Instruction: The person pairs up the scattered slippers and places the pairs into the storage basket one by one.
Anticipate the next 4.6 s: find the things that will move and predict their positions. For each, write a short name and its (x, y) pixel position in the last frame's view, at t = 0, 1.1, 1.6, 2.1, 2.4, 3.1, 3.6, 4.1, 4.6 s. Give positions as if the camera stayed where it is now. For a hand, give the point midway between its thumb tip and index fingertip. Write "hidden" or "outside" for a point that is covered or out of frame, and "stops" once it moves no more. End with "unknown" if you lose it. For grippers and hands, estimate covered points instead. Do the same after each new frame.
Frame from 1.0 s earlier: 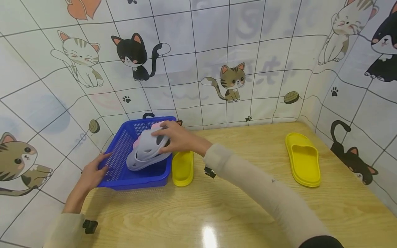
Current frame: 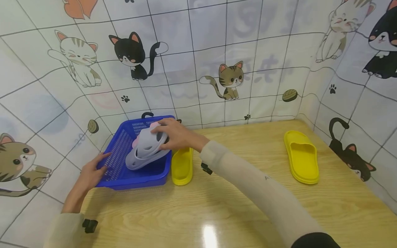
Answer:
pair of light gray slippers: (148, 149) (149, 144) (150, 141) stops
yellow slipper: (182, 164) (182, 164) (182, 164) (182, 164) (182, 164) (182, 162) (182, 162) (195, 165) (203, 165)
yellow slipper: (302, 157) (302, 157) (302, 157) (302, 157) (302, 157) (300, 159) (285, 159) (273, 159) (273, 157)
left hand: (110, 159) (111, 159) (111, 157) (130, 131) (166, 130) (193, 145) (194, 148) (199, 147) (199, 155)
right hand: (158, 141) (164, 131) (216, 121) (266, 132) (285, 137) (292, 146) (284, 145) (277, 145) (282, 155)

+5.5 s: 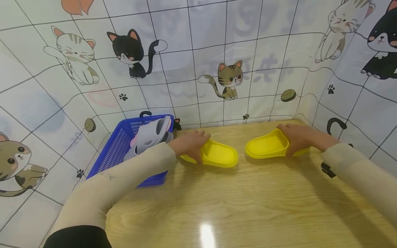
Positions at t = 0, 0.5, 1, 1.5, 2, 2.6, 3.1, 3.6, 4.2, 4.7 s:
yellow slipper: (210, 153) (209, 141) (213, 134) (211, 132) (211, 134) (215, 141) (215, 141) (215, 139) (210, 139) (201, 139)
yellow slipper: (277, 145) (274, 127) (260, 123) (247, 124) (239, 125) (232, 131) (226, 129) (229, 126) (226, 126) (219, 127)
left hand: (209, 150) (210, 139) (214, 130) (214, 130) (215, 133) (223, 136) (223, 136) (221, 135) (216, 131) (181, 118)
right hand: (284, 143) (281, 126) (267, 122) (257, 121) (253, 124) (239, 129) (236, 130) (238, 130) (235, 129) (228, 129)

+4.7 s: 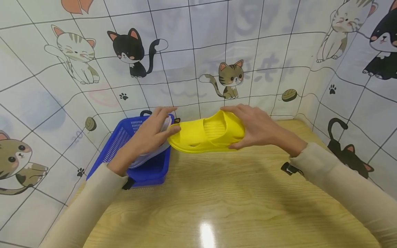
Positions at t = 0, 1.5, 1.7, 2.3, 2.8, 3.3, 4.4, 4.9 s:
yellow slipper: (202, 139) (175, 157) (176, 158) (171, 158) (166, 159) (160, 160) (139, 165) (138, 165)
yellow slipper: (220, 130) (190, 146) (188, 147) (181, 148) (174, 148) (168, 150) (149, 153) (149, 152)
left hand: (181, 118) (113, 156) stops
right hand: (228, 129) (198, 143) (196, 144) (186, 143) (178, 145) (171, 145) (154, 148) (156, 150)

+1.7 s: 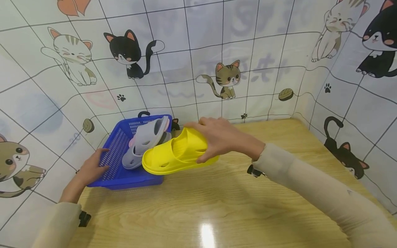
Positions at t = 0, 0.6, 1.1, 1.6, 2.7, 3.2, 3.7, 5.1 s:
yellow slipper: (174, 158) (168, 158) (163, 159) (157, 160) (136, 165) (136, 166) (135, 166) (127, 168)
yellow slipper: (185, 147) (178, 148) (172, 148) (165, 150) (146, 153) (146, 153) (145, 154) (139, 157)
right hand: (193, 144) (183, 143) (176, 145) (169, 146) (151, 148) (153, 150) (151, 152) (141, 154)

